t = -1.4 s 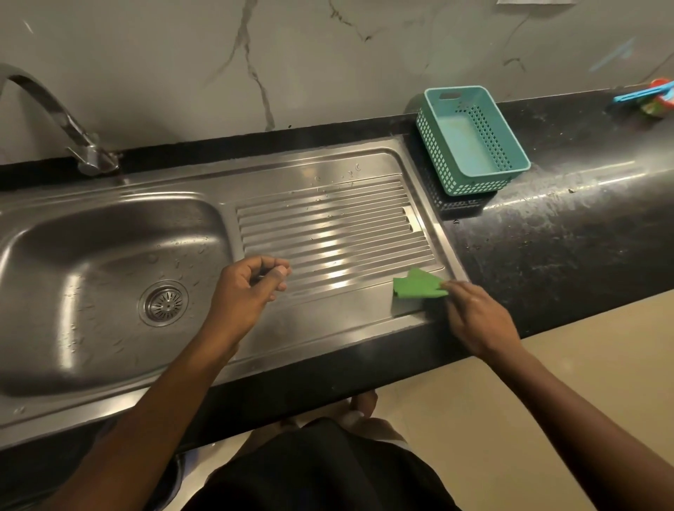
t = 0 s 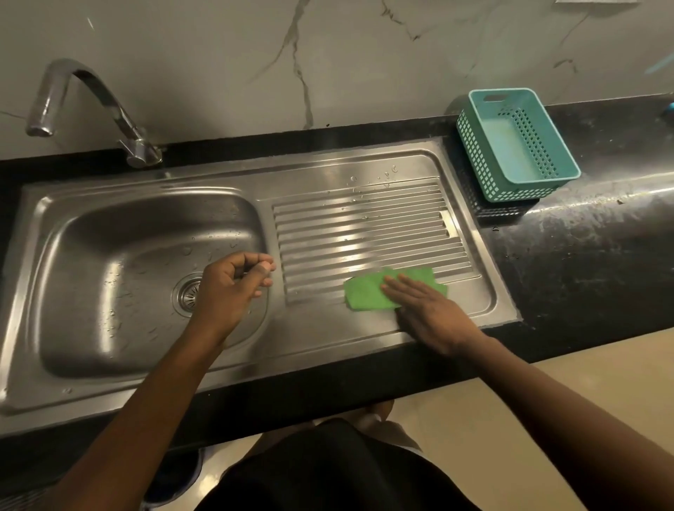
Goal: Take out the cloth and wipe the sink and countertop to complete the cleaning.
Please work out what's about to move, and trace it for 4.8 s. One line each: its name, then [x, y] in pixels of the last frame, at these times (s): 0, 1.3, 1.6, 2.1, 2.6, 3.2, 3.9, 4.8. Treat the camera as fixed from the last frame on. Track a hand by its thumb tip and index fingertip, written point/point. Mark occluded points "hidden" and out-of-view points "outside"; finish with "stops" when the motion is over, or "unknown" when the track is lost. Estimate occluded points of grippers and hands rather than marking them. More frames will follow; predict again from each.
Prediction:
green cleaning cloth: [390, 289] [366, 320] [426, 287] [380, 232] [323, 245] [332, 234] [431, 208] [378, 216]
left hand: [264, 263]/[272, 259] [259, 261]/[267, 255] [269, 259]/[276, 256] [279, 257]/[286, 253] [248, 251]/[254, 248] [272, 253]/[279, 249] [282, 252]/[290, 248] [283, 248]/[292, 243]
right hand: [401, 309]/[384, 282] [376, 342]/[356, 332] [446, 261]/[432, 260] [372, 251]/[372, 252] [341, 276]/[320, 244] [332, 263]/[323, 234] [428, 236]/[429, 216] [387, 244]/[373, 217]

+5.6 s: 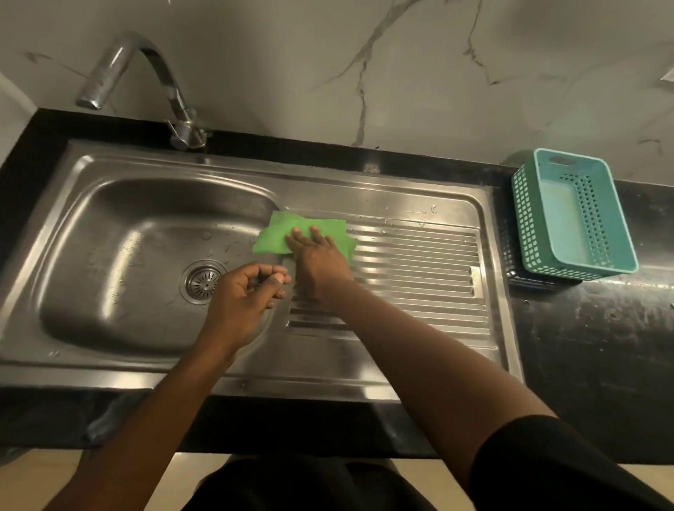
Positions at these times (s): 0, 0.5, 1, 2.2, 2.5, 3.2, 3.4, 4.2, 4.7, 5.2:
green cleaning cloth: [306, 234] [453, 236] [335, 228] [394, 223] [303, 223] [459, 209] [439, 209] [445, 205] [309, 192] [418, 197]
left hand: [278, 274]/[286, 270] [285, 276]/[294, 272] [277, 278]/[286, 275] [284, 281]/[293, 277] [271, 280]/[277, 276] [286, 284]/[294, 282] [280, 287]/[288, 284] [297, 286]/[303, 282] [284, 297]/[292, 292] [293, 300]/[302, 296]
right hand: [303, 269]/[289, 234] [452, 260]/[454, 241] [326, 252]/[324, 227] [359, 230]/[386, 218] [269, 246]/[279, 220] [437, 228]/[461, 215] [402, 212]/[431, 205] [429, 225]/[448, 210] [284, 211]/[306, 198] [400, 224]/[417, 202]

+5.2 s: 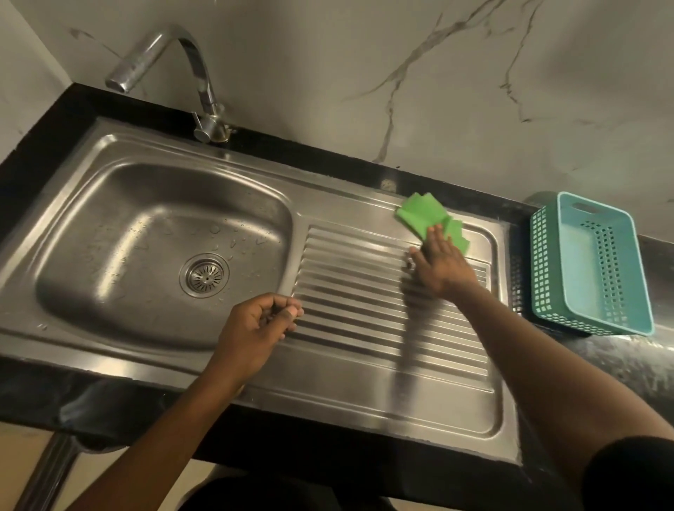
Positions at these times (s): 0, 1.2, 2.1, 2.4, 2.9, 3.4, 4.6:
green cleaning cloth: [433, 223] [459, 289] [466, 320] [375, 304] [380, 319] [390, 335] [461, 396]
left hand: [289, 310]/[300, 307] [268, 320]/[275, 317] [258, 314]/[267, 311] [254, 323]/[263, 320] [272, 323]/[283, 321] [276, 336]/[287, 336] [248, 362]/[260, 361]
right hand: [411, 248]/[431, 228] [409, 294]/[445, 288] [426, 344]/[456, 325] [324, 333]/[366, 311] [343, 363]/[375, 327] [332, 369]/[380, 339] [446, 407]/[461, 392]

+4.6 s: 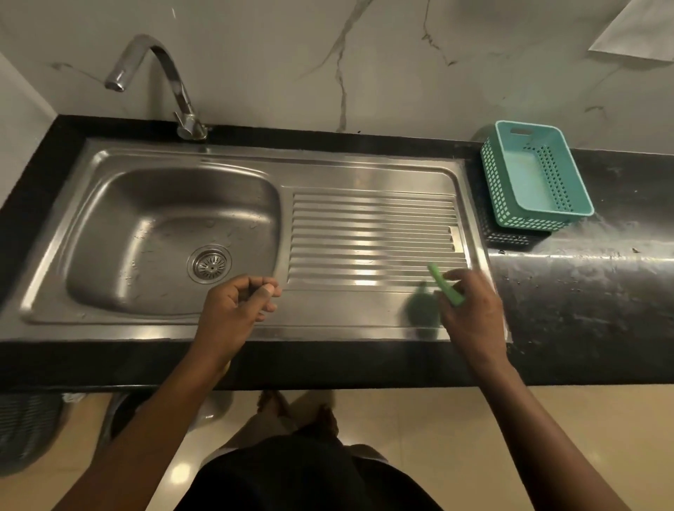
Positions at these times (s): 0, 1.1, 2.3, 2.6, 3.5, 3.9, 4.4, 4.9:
green cleaning cloth: [445, 286] [240, 316] [192, 321] [59, 323] [8, 323] [11, 249] [20, 276] [21, 271]
left hand: [266, 286]/[275, 282] [149, 287]/[156, 282] [39, 282]/[44, 274] outside outside outside outside outside
right hand: [437, 299]/[445, 281] [238, 330]/[232, 318] [192, 329]/[187, 316] [58, 328]/[61, 319] [18, 336]/[6, 323] [14, 258]/[18, 245] [29, 291]/[30, 288] [34, 288]/[14, 282]

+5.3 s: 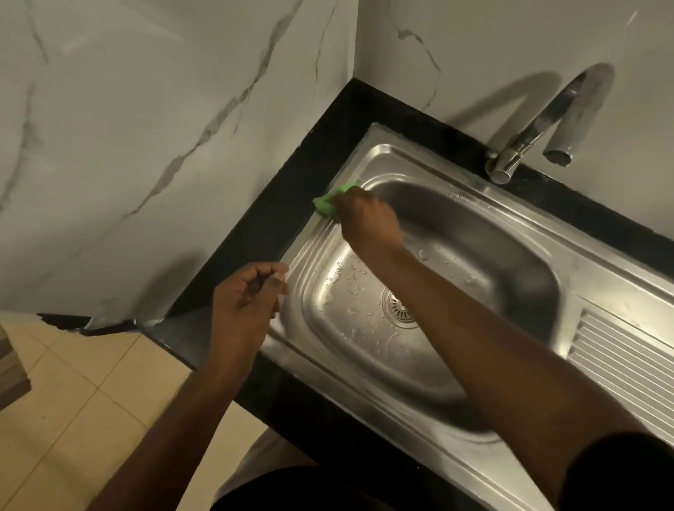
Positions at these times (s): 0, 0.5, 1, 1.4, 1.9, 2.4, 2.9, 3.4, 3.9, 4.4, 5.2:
green cleaning cloth: [333, 201] [377, 147] [333, 210] [370, 151] [401, 144] [555, 233] [517, 229] [428, 171] [588, 264] [542, 387] outside
left hand: [277, 277]/[283, 268] [299, 264]/[307, 259] [307, 259]/[314, 254] [301, 260]/[309, 255] [312, 260]/[321, 255] [354, 262]/[365, 258] [363, 271]/[376, 267] [334, 258]/[349, 254] [389, 287]/[404, 287] [399, 303]/[413, 304] [512, 397]/[526, 397]
right hand: [338, 207]/[326, 196] [380, 157]/[373, 141] [352, 239]/[333, 212] [378, 156]/[382, 147] [401, 177]/[390, 140] [545, 283]/[546, 234] [499, 251]/[503, 227] [430, 199]/[419, 171] [571, 288]/[577, 259] [539, 431]/[519, 390] outside

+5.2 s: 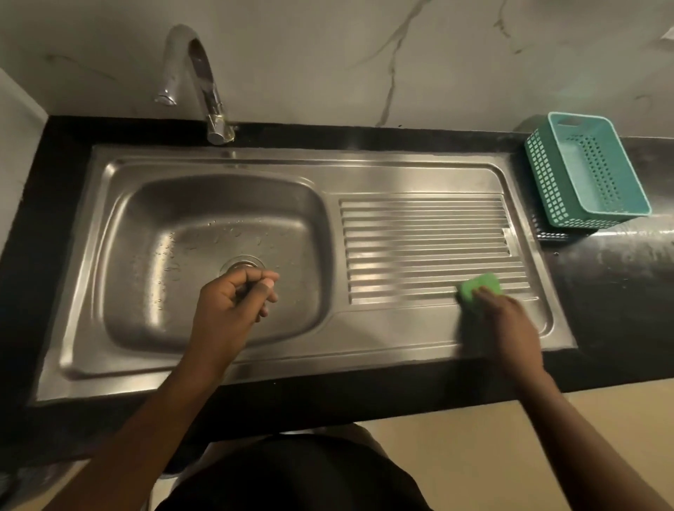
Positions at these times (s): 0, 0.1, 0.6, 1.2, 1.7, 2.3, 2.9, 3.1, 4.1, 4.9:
green cleaning cloth: [480, 289] [516, 283] [374, 274] [417, 281] [446, 275] [380, 313] [320, 350] [322, 355] [588, 405] [636, 287]
left hand: [266, 281]/[275, 275] [284, 287]/[293, 280] [342, 295]/[353, 290] [344, 302]/[355, 298] [348, 301]/[362, 298] [332, 325]/[342, 318] [303, 341]/[299, 321] [296, 338]/[298, 333] [611, 413]/[575, 403] [611, 295]/[612, 263]
right hand: [485, 324]/[478, 295] [510, 309]/[509, 286] [376, 304]/[364, 277] [411, 308]/[404, 294] [444, 295]/[437, 276] [384, 329]/[371, 306] [362, 303]/[306, 323] [346, 333]/[328, 321] [616, 368]/[580, 348] [662, 287]/[660, 248]

